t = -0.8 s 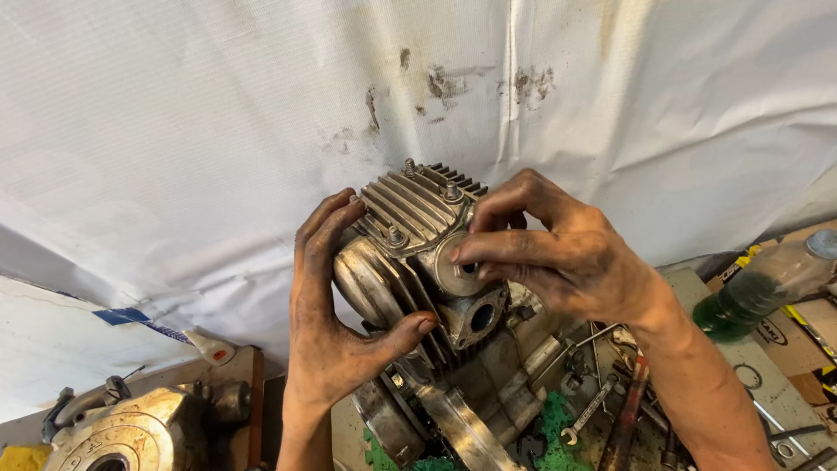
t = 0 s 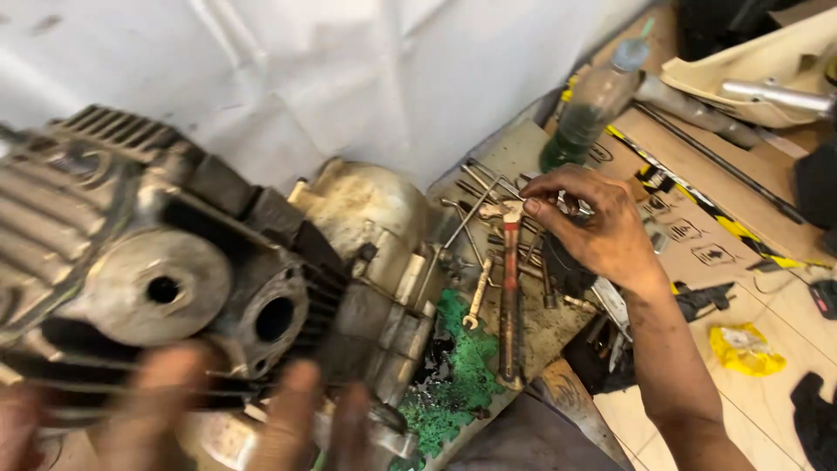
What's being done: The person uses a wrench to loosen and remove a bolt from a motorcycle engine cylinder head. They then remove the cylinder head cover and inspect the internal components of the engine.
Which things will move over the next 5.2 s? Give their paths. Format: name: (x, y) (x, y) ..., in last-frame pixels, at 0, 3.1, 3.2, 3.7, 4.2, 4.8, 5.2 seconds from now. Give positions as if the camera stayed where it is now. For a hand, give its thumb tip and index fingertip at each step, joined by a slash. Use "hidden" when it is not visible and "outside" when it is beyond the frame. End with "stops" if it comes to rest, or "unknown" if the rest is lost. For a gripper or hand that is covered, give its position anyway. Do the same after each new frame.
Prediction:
left hand: (281, 389)/(285, 365) outside outside outside outside outside outside

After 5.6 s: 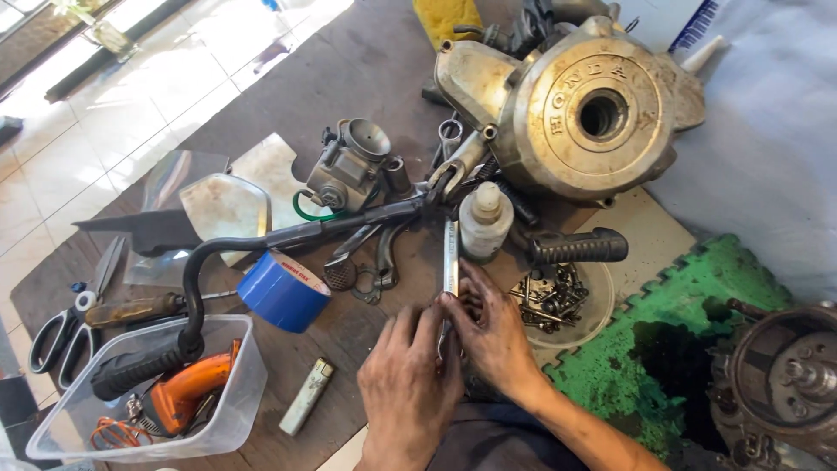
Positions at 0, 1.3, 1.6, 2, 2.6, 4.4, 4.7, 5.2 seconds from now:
silver double-ended ring wrench: (451, 249) (452, 304) (459, 311) (455, 317) (448, 362) outside outside outside
left hand: (457, 350)/(438, 303) (437, 276)/(425, 215) (432, 255)/(423, 218) (431, 247)/(420, 217) (426, 246)/(423, 208) outside outside unknown
right hand: (447, 301)/(455, 258) (448, 347)/(451, 303) (453, 344)/(454, 310) (458, 345)/(461, 314) (461, 400)/(457, 361) outside outside outside

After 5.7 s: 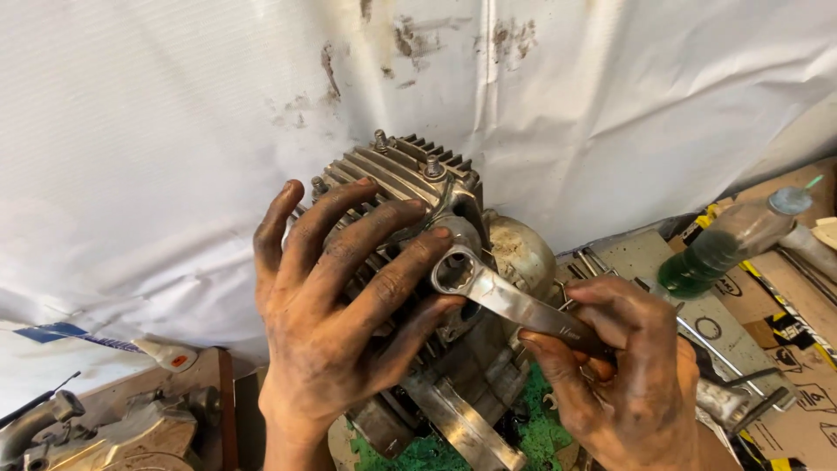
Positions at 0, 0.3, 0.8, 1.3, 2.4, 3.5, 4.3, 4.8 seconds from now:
silver double-ended ring wrench: (595, 343) (595, 340) (596, 356) (586, 353) (574, 131) (581, 357) (564, 122) (624, 251)
round metal valve cap with hex head: (454, 245) (454, 245) (454, 245) (454, 245) (445, 249) (462, 266) (449, 253) (447, 251)
left hand: (466, 301)/(446, 236) (467, 287)/(447, 219) (462, 279)/(449, 216) (466, 282)/(456, 216) (452, 284)/(413, 222) (454, 287)/(433, 212) (441, 292)/(370, 191) (436, 291)/(370, 192)
right hand: (545, 322)/(574, 278) (575, 344)/(563, 325) (567, 358)/(576, 327) (571, 362)/(577, 317) (556, 198)/(542, 178) (548, 373)/(559, 307) (556, 184)/(528, 165) (582, 279)/(569, 249)

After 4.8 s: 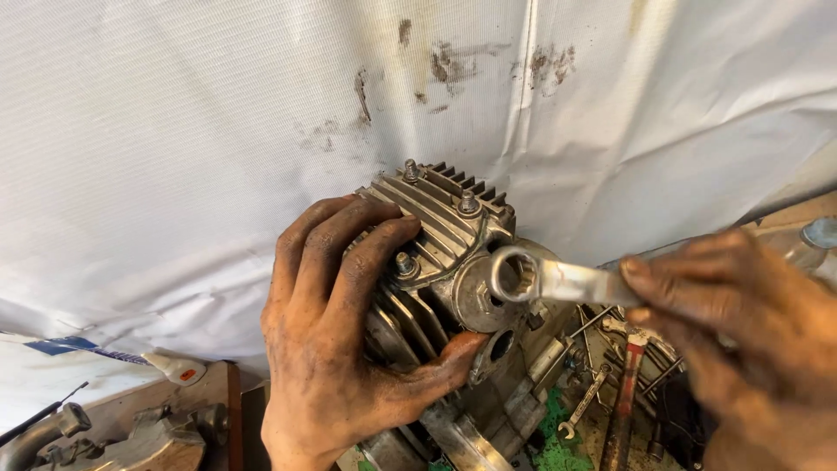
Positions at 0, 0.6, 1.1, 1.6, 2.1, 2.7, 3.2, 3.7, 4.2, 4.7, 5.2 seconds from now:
silver double-ended ring wrench: (680, 298) (669, 334) (638, 156) (667, 211) (671, 371) (655, 221) (687, 257) (657, 379) (662, 356) (643, 170) (667, 261)
left hand: (474, 331)/(410, 226) (476, 332)/(415, 228) (470, 332)/(407, 225) (472, 334)/(406, 227) (475, 331)/(414, 230) (464, 329)/(414, 226) (425, 300)/(398, 239) (484, 334)/(427, 270) (489, 331)/(438, 257) (482, 338)/(427, 228) (466, 335)/(334, 202)
right hand: (629, 322)/(620, 293) (632, 360)/(618, 296) (596, 220)/(574, 202) (637, 250)/(617, 231) (621, 377)/(616, 325) (614, 250)/(595, 237) (638, 262)/(617, 247) (606, 388)/(597, 325) (623, 359)/(602, 309) (616, 243)/(585, 229) (642, 260)/(624, 250)

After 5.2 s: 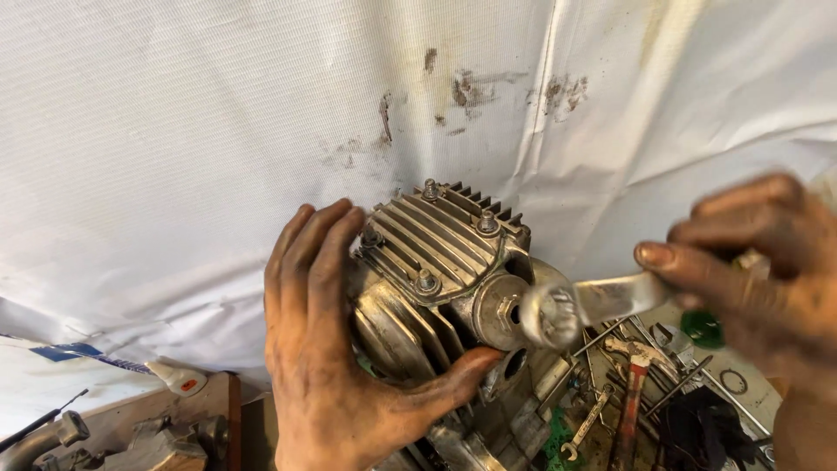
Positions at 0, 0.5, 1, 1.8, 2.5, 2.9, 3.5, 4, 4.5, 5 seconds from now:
silver double-ended ring wrench: (680, 281) (676, 392) (664, 404) (676, 358) (625, 201) (660, 259) (687, 388) (679, 300) (704, 251) (711, 411)
round metal valve cap with hex head: (505, 311) (513, 313) (510, 310) (512, 315) (513, 321) (513, 321) (520, 315) (528, 325) (550, 351) (558, 358)
left hand: (485, 349)/(364, 214) (487, 346)/(359, 230) (485, 345)/(365, 228) (483, 351)/(362, 235) (482, 355)/(356, 225) (481, 358)/(349, 221) (494, 363)/(381, 209) (503, 374)/(475, 252) (511, 370)/(523, 286) (531, 377)/(539, 312)
right hand: (654, 280)/(638, 270) (626, 406)/(620, 335) (628, 417)/(614, 346) (639, 390)/(613, 314) (617, 218)/(573, 221) (616, 293)/(592, 260) (634, 392)/(632, 328) (637, 317)/(607, 282) (631, 261)/(624, 245) (643, 382)/(646, 328)

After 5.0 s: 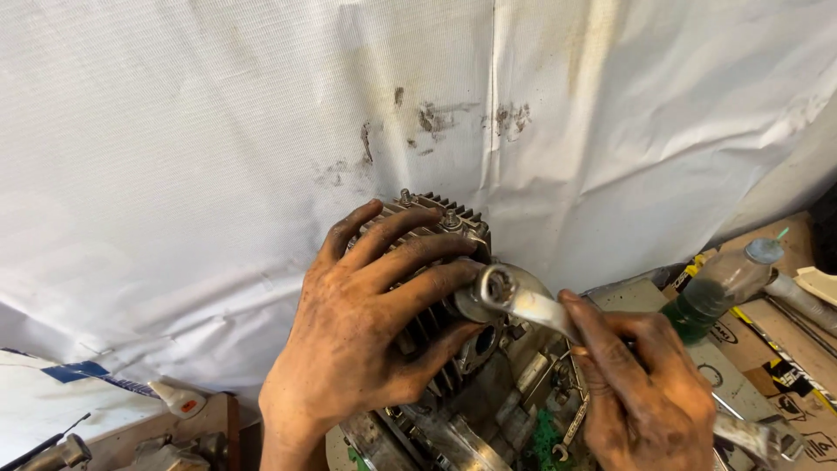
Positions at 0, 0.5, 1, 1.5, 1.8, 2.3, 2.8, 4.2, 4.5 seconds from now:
silver double-ended ring wrench: (628, 356) (610, 395) (618, 439) (618, 425) (605, 432) outside outside outside outside
round metal valve cap with hex head: (475, 297) (475, 292) (482, 301) (513, 404) (503, 431) outside outside hidden outside
left hand: (474, 332)/(474, 277) (474, 330)/(472, 278) (484, 341)/(477, 291) (515, 430)/(503, 408) (510, 461)/(498, 421) outside outside outside outside
right hand: (579, 343)/(571, 294) (579, 392)/(567, 357) (585, 433)/(563, 409) (599, 425)/(583, 400) (573, 447)/(556, 417) outside/(455, 456) outside outside outside

